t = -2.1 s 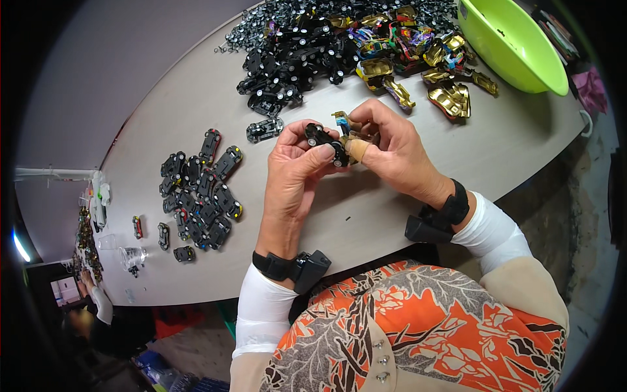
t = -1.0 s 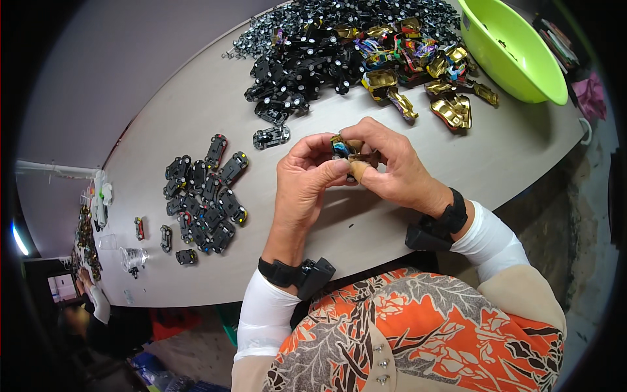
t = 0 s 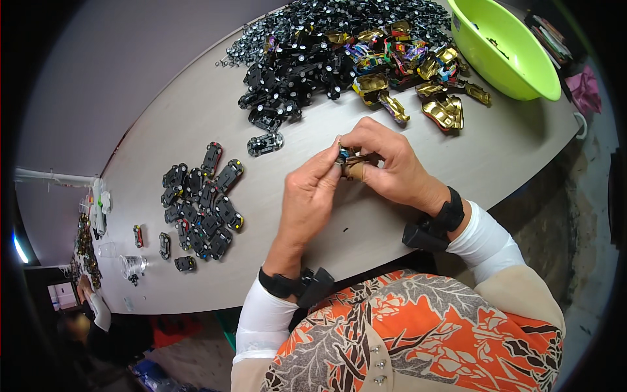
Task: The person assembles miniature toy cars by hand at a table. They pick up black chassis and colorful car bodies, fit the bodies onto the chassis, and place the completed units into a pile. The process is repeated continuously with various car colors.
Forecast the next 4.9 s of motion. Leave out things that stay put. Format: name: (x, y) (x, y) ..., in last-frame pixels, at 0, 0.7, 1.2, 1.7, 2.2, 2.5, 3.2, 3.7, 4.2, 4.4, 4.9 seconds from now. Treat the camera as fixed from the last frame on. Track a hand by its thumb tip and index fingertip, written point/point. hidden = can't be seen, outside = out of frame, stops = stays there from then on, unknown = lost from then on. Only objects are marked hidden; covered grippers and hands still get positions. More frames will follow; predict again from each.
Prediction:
black toy car chassis: (345, 163) (338, 176) (337, 176) (339, 177) (333, 168) (325, 163) (339, 176) (333, 189) hidden hidden hidden
blue and gold toy car body: (347, 156) (340, 170) (339, 170) (341, 171) (334, 162) (327, 159) (341, 170) (333, 184) hidden hidden hidden
black toy car chassis: (265, 144) (265, 144) (265, 144) (265, 144) (265, 144) (265, 144) (265, 144) (265, 144) (265, 144) (275, 144) (317, 163)
red, blue and gold toy car body: (394, 108) (394, 108) (394, 108) (394, 108) (394, 108) (394, 108) (394, 108) (394, 108) (378, 118) (371, 123) (355, 134)
left hand: (340, 166)/(340, 144) (347, 180)/(349, 170) (345, 180)/(348, 170) (349, 180)/(351, 174) (336, 176)/(342, 162) (330, 166)/(320, 144) (346, 176)/(348, 166) (329, 192)/(330, 183) (236, 158)/(228, 142) (275, 154)/(269, 140) (327, 156)/(314, 143)
right hand: (352, 165)/(345, 147) (363, 169)/(359, 169) (364, 169)/(359, 170) (361, 172)/(361, 172) (357, 160)/(352, 155) (353, 167)/(344, 163) (361, 174)/(359, 175) (353, 185)/(350, 180) (378, 125)/(376, 117) (406, 95)/(409, 88) (365, 151)/(356, 120)

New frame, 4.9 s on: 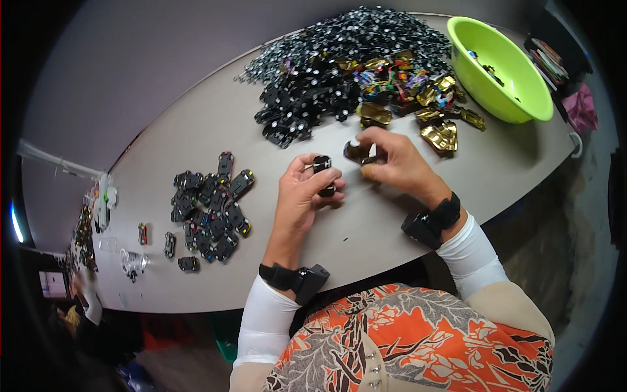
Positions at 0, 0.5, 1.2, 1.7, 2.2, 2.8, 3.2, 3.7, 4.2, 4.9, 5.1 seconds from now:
black toy car chassis: (324, 175) (316, 181) (345, 180) (333, 168) (339, 171) (346, 180) (352, 174) (344, 182) (344, 193) (327, 176) (331, 179)
red, blue and gold toy car body: (359, 153) (334, 176) (348, 166) (358, 158) (356, 158) (345, 171) (350, 169) (347, 178) (346, 190) (329, 172) (332, 176)
left hand: (333, 171)/(322, 159) (328, 174)/(321, 157) (346, 178)/(344, 155) (325, 166)/(328, 148) (332, 171)/(333, 150) (342, 180)/(338, 157) (345, 180)/(346, 157) (350, 189)/(353, 178) (355, 199)/(357, 194) (327, 174)/(326, 164) (335, 173)/(337, 166)
right hand: (367, 169)/(361, 141) (360, 179)/(350, 152) (351, 172)/(347, 153) (356, 163)/(359, 135) (356, 167)/(356, 140) (355, 182)/(343, 163) (356, 179)/(352, 162) (370, 175)/(364, 177) (363, 189)/(362, 186) (360, 177)/(351, 171) (364, 172)/(356, 165)

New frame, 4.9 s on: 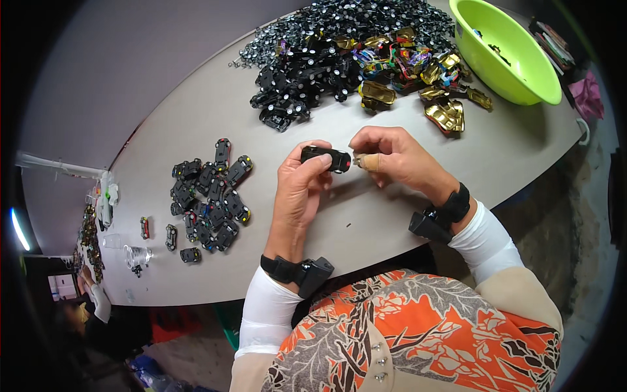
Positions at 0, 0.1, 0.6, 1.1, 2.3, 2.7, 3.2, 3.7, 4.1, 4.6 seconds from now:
black toy car chassis: (326, 160) (330, 163) (342, 177) (344, 176) (347, 172) (322, 165) (316, 162) hidden hidden hidden
red, blue and gold toy car body: (329, 156) (332, 159) (345, 171) (345, 170) (347, 164) (325, 163) (319, 161) hidden hidden hidden
white and gold toy car body: hidden hidden hidden hidden hidden hidden hidden (381, 95) (354, 130) (340, 134)
small metal tool: (356, 159) (361, 154) (360, 159) hidden (360, 156) (362, 150) (367, 146) hidden hidden hidden
left hand: (327, 158)/(326, 147) (335, 156)/(337, 149) (347, 170)/(349, 162) (351, 179)/(353, 173) (346, 176)/(345, 158) (317, 155)/(315, 145) (302, 154)/(303, 138) (215, 157)/(207, 142) (352, 133)/(347, 119) (325, 137)/(331, 133)
right hand: (362, 160)/(352, 153) (366, 154)/(357, 148) (365, 161)/(358, 158) (363, 173)/(361, 169) (364, 159)/(355, 154) (366, 156)/(360, 151) (372, 153)/(362, 146) (389, 105)/(388, 95) (365, 150)/(364, 129) (366, 144)/(369, 137)

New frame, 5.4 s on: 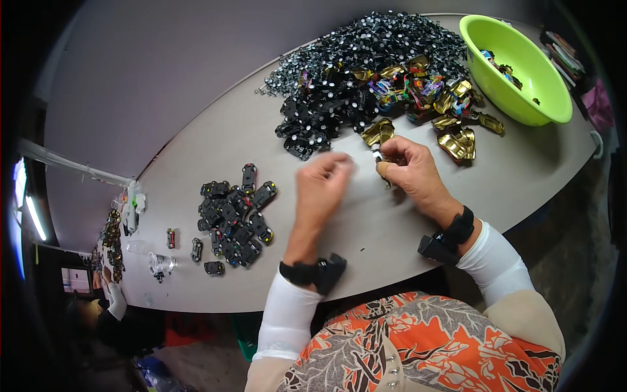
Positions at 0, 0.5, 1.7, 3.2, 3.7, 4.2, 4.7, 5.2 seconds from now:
white and gold toy car body: (383, 165) (384, 175) (373, 174) (368, 185) (368, 188) (368, 193) (362, 193) (356, 182)
black toy car chassis: hidden (309, 148) (349, 180) (367, 194) (366, 197) (364, 200) (360, 197) (353, 185)
left hand: (344, 165)/(345, 156) (313, 158)/(315, 151) (347, 178)/(341, 162) (362, 185)/(364, 166) (363, 189)/(369, 172) (373, 208)/(370, 194) (370, 203)/(370, 193) (353, 186)/(349, 174)
right hand: (380, 166)/(381, 158) (380, 173)/(379, 162) (372, 174)/(374, 153) (373, 190)/(363, 173) (373, 185)/(374, 175) (383, 194)/(383, 195) (378, 193)/(378, 189) (379, 188)/(376, 184)

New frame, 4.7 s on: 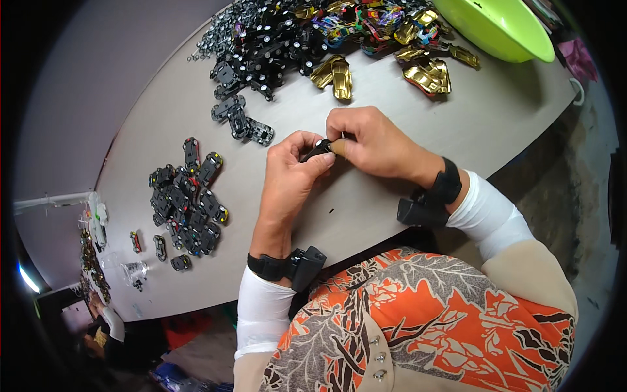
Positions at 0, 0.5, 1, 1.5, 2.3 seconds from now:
white and gold toy car body: (318, 146) (308, 134) (314, 148) (318, 150) (326, 154)
black toy car chassis: (316, 151) (305, 138) (312, 151) (315, 153) (325, 159)
left hand: (329, 156)/(328, 144) (304, 139)/(298, 126) (312, 138)/(313, 130) (315, 137)/(321, 131) (336, 165)/(337, 155)
right hand: (337, 142)/(336, 138) (337, 137)/(332, 132) (344, 131)/(348, 129) (341, 129)/(343, 125) (341, 156)/(345, 153)

